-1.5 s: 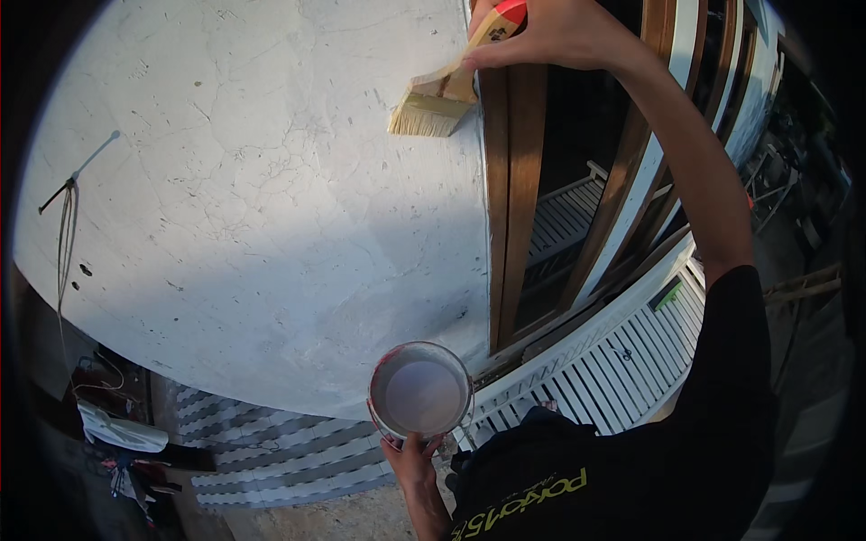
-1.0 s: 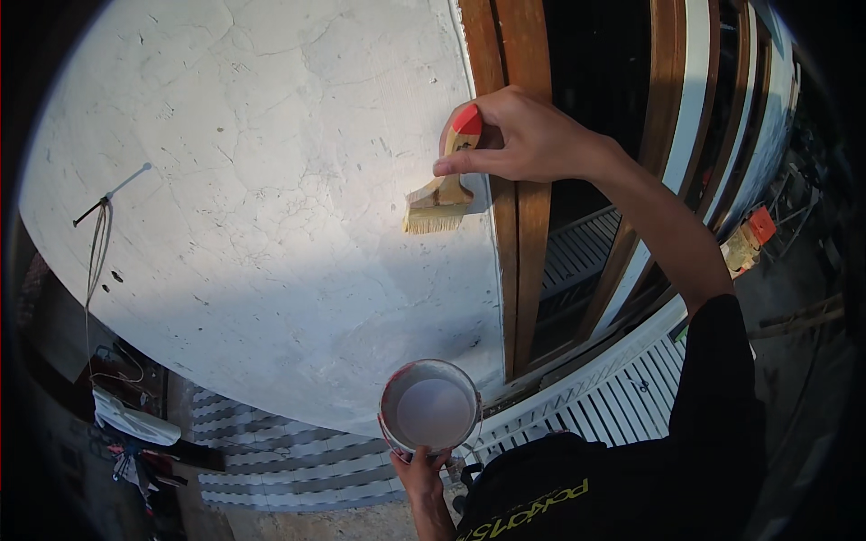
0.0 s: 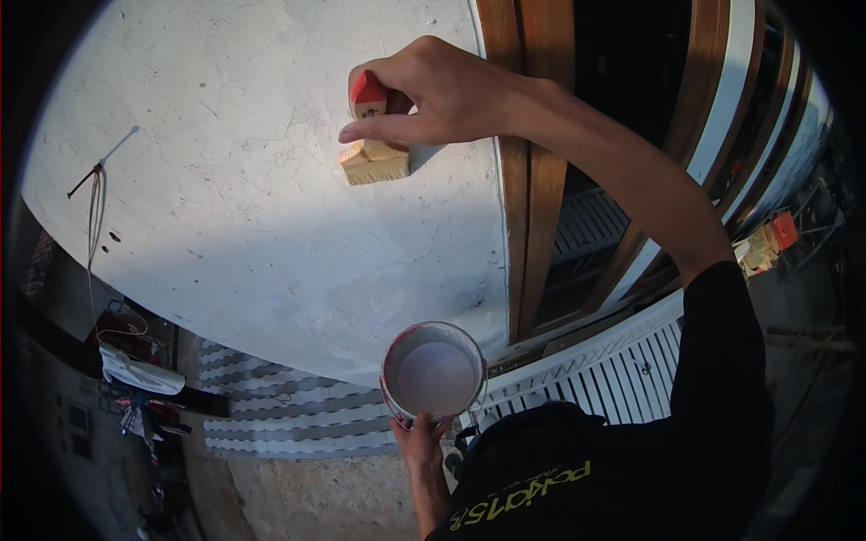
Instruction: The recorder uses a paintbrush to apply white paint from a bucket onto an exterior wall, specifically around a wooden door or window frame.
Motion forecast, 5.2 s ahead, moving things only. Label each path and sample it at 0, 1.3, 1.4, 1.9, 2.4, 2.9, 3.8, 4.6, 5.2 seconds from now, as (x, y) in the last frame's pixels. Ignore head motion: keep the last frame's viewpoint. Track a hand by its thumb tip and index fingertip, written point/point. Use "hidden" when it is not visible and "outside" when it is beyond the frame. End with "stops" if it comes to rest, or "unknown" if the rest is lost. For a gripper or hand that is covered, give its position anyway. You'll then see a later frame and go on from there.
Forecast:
wooden paintbrush with red handle tip: (372, 139) outside outside (489, 198) (492, 255) (505, 221) (511, 244) (521, 234) (553, 147)
small paint bucket with red rim and handle: (433, 373) (465, 368) (464, 368) (465, 375) (460, 388) (443, 390) (441, 380) stops
left hand: (429, 409)/(409, 402) (464, 409)/(441, 401) (465, 407)/(440, 401) (466, 415)/(443, 407) (460, 426)/(441, 422) (439, 427)/(421, 423) (436, 416)/(420, 412) (443, 414)/(426, 409) (445, 415)/(425, 407)

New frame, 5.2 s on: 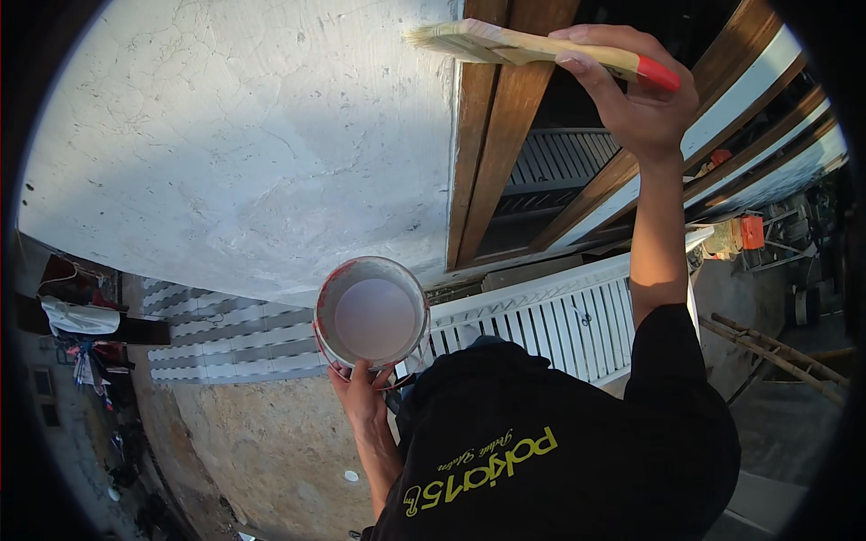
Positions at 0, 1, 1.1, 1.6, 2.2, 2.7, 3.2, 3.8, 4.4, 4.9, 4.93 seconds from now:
wooden paintbrush with red handle tip: (534, 49) (461, 177) (451, 199) (437, 209) (450, 199) (449, 218) (450, 222) (401, 309) (375, 309) (352, 283) (350, 282)
small paint bucket with red rim and handle: (371, 314) (359, 324) (361, 322) (366, 326) (358, 333) (360, 330) (362, 328) (381, 314) (363, 312) (334, 305) (331, 305)
left hand: (367, 360)/(347, 348) (354, 368)/(336, 358) (354, 367)/(337, 357) (354, 366)/(339, 355) (340, 373)/(328, 359) (341, 368)/(328, 352) (343, 363)/(331, 348) (365, 350)/(349, 341) (351, 348)/(335, 339) (322, 346)/(306, 337) (321, 345)/(304, 335)
right hand: (546, 74)/(553, 50) (465, 192)/(469, 180) (460, 203)/(463, 189) (448, 217)/(446, 202) (453, 223)/(452, 205) (455, 240)/(454, 228) (460, 244)/(459, 231) (407, 311)/(412, 302) (376, 312)/(384, 304) (359, 274)/(371, 265) (358, 272)/(371, 263)

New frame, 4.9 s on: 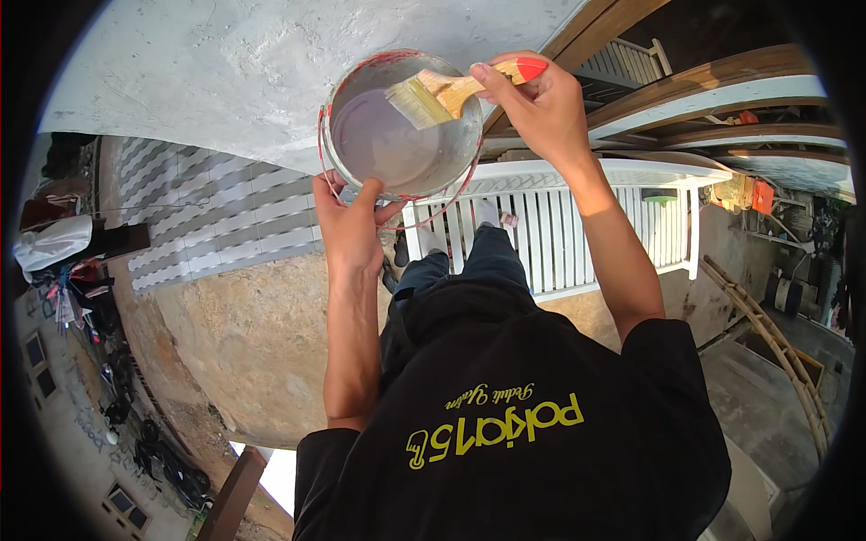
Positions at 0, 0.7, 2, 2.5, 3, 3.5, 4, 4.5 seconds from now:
wooden paintbrush with red handle tip: (457, 89) hidden hidden outside (488, 79) (455, 147) (483, 111) (508, 117)
small paint bucket with red rim and handle: (403, 127) (360, 134) (321, 190) (296, 217) (332, 200) (398, 153) (426, 115) (443, 123)
left hand: (381, 180)/(354, 169) (348, 191)/(321, 183) (316, 250)/(289, 235) (297, 277)/(266, 260) (326, 259)/(302, 244) (382, 209)/(354, 202) (407, 172)/(378, 162) (406, 176)/(392, 173)

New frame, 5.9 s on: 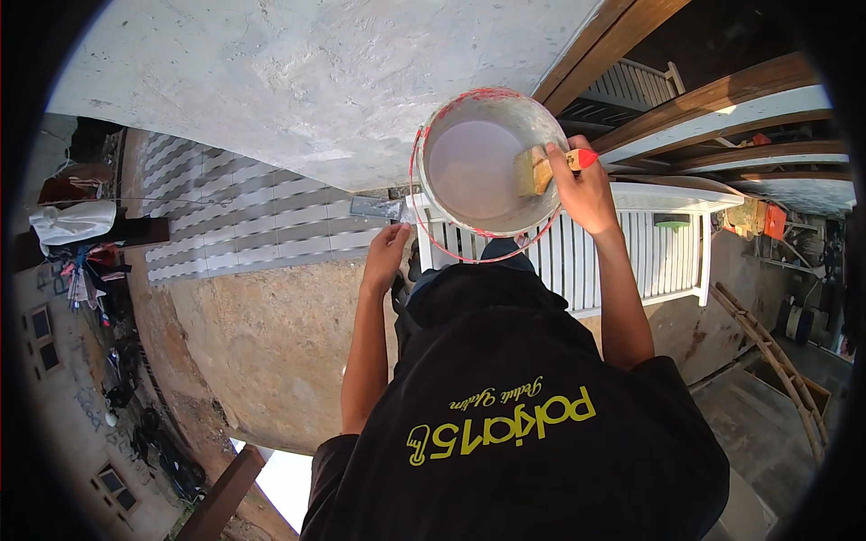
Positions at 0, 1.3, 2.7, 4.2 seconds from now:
wooden paintbrush with red handle tip: (551, 166) (436, 141) hidden hidden
small paint bucket with red rim and handle: (490, 162) (416, 137) (379, 97) (350, 165)
left hand: (413, 232)/(412, 233) (400, 186)/(376, 180) (357, 162)/(330, 155) (337, 221)/(308, 198)
right hand: (549, 147)/(558, 158) (454, 155)/(457, 134) unknown

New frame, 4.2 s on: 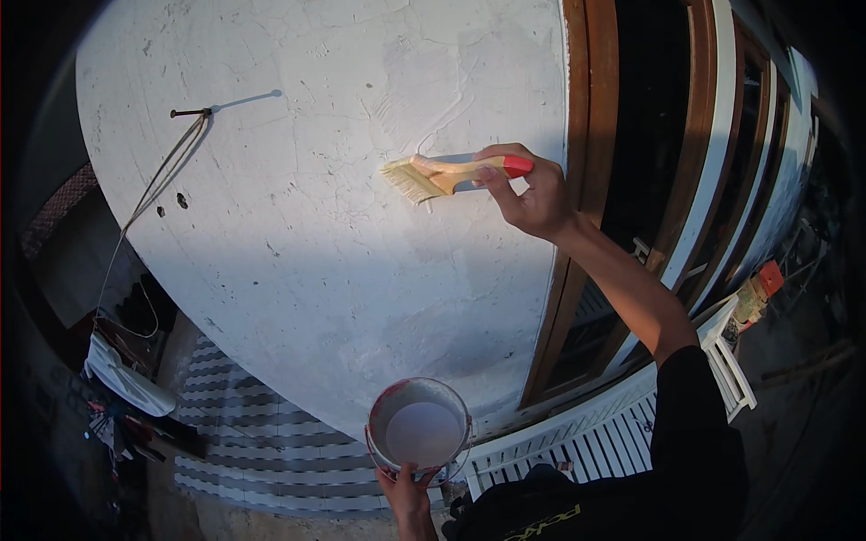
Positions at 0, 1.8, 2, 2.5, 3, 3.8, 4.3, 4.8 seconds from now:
wooden paintbrush with red handle tip: (451, 173) (530, 257) (480, 297) (526, 289) (488, 287) (505, 303) (537, 220) (518, 64)
small paint bucket with red rim and handle: (418, 427) (412, 441) (416, 438) (415, 442) (417, 444) (419, 446) (418, 442) (415, 435)
left hand: (413, 465)/(386, 451) (408, 480)/(377, 463) (409, 478)/(378, 462) (410, 482)/(382, 466) (410, 484)/(383, 468) (412, 487)/(383, 469) (413, 481)/(384, 464) (409, 475)/(380, 459)
right hand: (494, 162)/(489, 156) (552, 274)/(546, 263) (516, 303)/(512, 295) (544, 304)/(538, 296) (529, 305)/(525, 290) (534, 322)/(532, 310) (561, 218)/(555, 212) (560, 50)/(548, 48)

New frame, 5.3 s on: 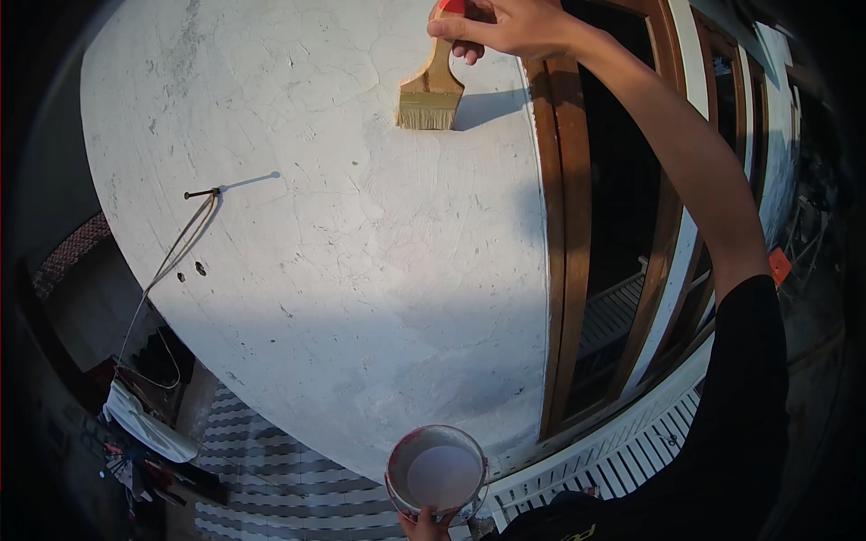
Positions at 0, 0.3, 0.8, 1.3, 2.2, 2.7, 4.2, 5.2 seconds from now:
wooden paintbrush with red handle tip: (437, 70) (422, 7) (480, 169) (501, 156) (534, 109) hidden (496, 429) (324, 152)
small paint bucket with red rim and handle: (436, 472) (445, 463) (459, 453) (463, 451) (467, 460) (479, 463) (487, 433) (424, 443)
left hand: (430, 505)/(409, 497) (440, 497)/(420, 491) (456, 489)/(430, 478) (461, 487)/(435, 477) (461, 501)/(435, 490) (478, 495)/(458, 489) (487, 459)/(471, 452) (425, 480)/(406, 482)
right hand: (445, 13)/(452, 18) outside (494, 155)/(483, 138) (529, 136)/(521, 134) (567, 59)/(558, 59) unknown

